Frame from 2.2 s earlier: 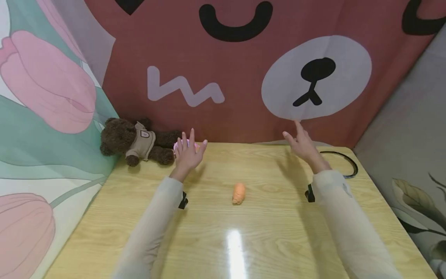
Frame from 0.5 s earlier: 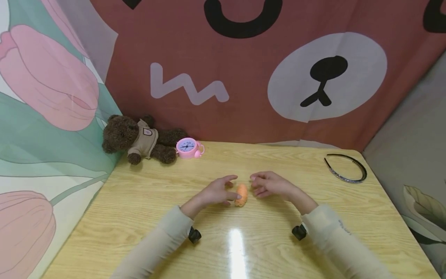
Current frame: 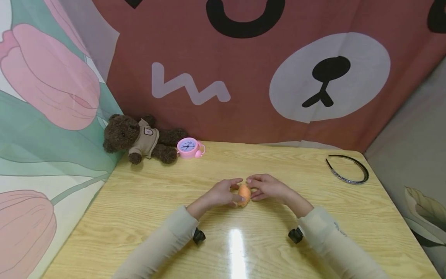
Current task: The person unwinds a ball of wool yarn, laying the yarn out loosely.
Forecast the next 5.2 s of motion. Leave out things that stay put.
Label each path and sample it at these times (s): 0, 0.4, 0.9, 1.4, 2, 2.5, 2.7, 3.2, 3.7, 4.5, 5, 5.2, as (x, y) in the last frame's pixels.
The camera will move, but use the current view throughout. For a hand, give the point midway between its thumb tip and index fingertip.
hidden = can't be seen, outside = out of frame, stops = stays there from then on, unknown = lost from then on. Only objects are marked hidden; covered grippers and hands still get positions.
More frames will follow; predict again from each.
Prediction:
orange ball of yarn: (244, 195) (243, 190) (242, 175) (241, 166) (240, 156) (240, 155) (240, 154) (239, 154) (239, 155) (240, 156) (238, 157) (237, 158)
left hand: (246, 189) (245, 188) (242, 173) (241, 164) (241, 155) stops
right hand: (250, 180) (250, 179) (250, 167) (250, 159) (248, 152) (246, 153) (246, 152) (246, 152) (244, 154) (251, 155) stops

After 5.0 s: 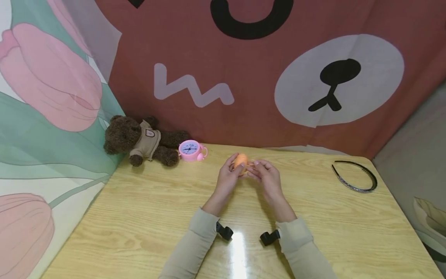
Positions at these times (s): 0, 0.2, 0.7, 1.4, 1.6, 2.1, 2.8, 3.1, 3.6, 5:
orange ball of yarn: (241, 162) (239, 163) (239, 161) (241, 163) (241, 164) (235, 161) (235, 160) (229, 158) (226, 157) (241, 162)
left hand: (243, 159) (244, 160) (242, 158) (242, 159) (242, 160) (237, 157) (235, 156) (230, 154) (227, 153) (241, 158)
right hand: (256, 162) (255, 162) (262, 160) (271, 157) (276, 157) (283, 155) (303, 155) (309, 156) (312, 156) (249, 169)

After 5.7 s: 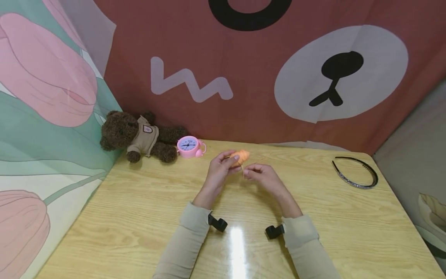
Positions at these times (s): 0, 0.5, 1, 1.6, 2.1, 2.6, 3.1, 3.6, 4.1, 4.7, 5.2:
orange ball of yarn: (240, 157) (240, 157) (243, 161) (234, 155) (228, 153) (230, 156) (221, 151) (218, 153) (219, 151) (232, 152) (239, 155)
left hand: (239, 154) (239, 153) (240, 155) (231, 155) (226, 150) (227, 151) (218, 148) (215, 148) (214, 147) (228, 150) (238, 152)
right hand: (245, 171) (255, 164) (267, 156) (270, 155) (277, 154) (296, 153) (302, 154) (318, 154) (317, 154) (273, 152) (251, 159)

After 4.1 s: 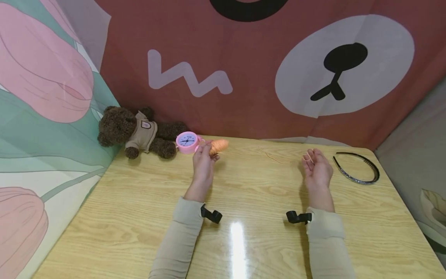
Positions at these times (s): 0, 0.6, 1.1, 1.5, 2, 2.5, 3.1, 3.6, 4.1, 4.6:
orange ball of yarn: (218, 146) (232, 148) (239, 151) (236, 153) (225, 150) (221, 148) (223, 149) (231, 152) (241, 160) (238, 158)
left hand: (213, 143) (228, 146) (237, 147) (236, 149) (229, 147) (225, 144) (227, 144) (232, 146) (242, 153) (243, 154)
right hand: (318, 149) (273, 148) (251, 155) (254, 155) (267, 150) (288, 145) (307, 145) (297, 145) (250, 156) (258, 155)

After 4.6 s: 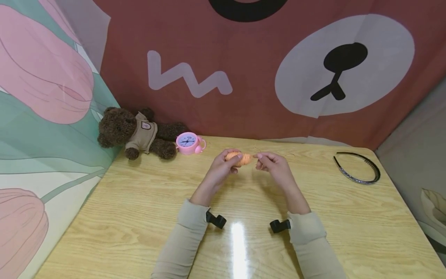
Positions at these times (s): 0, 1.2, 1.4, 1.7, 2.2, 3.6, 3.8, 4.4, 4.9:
orange ball of yarn: (238, 159) (230, 153) (230, 153) (227, 151) (218, 148) (234, 154) (234, 155) (232, 154) (228, 152)
left hand: (244, 154) (234, 148) (233, 147) (231, 146) (221, 144) (237, 149) (237, 149) (236, 148) (232, 147)
right hand: (259, 155) (288, 146) (295, 145) (302, 144) (314, 146) (262, 151) (247, 160) (257, 156) (280, 147)

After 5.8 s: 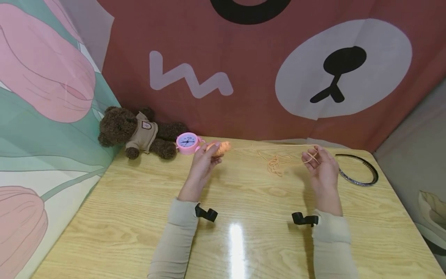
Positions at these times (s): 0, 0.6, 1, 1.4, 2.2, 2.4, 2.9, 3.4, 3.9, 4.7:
orange ball of yarn: (219, 149) (216, 148) (216, 148) (214, 147) (245, 161) (243, 159) (238, 156) (235, 155) (231, 153) (221, 149)
left hand: (221, 144) (218, 144) (218, 142) (216, 142) (249, 158) (248, 157) (244, 154) (240, 152) (237, 151) (226, 147)
right hand: (319, 146) (330, 149) (342, 151) (351, 153) (261, 154) (258, 156) (257, 162) (275, 152) (303, 146) (335, 148)

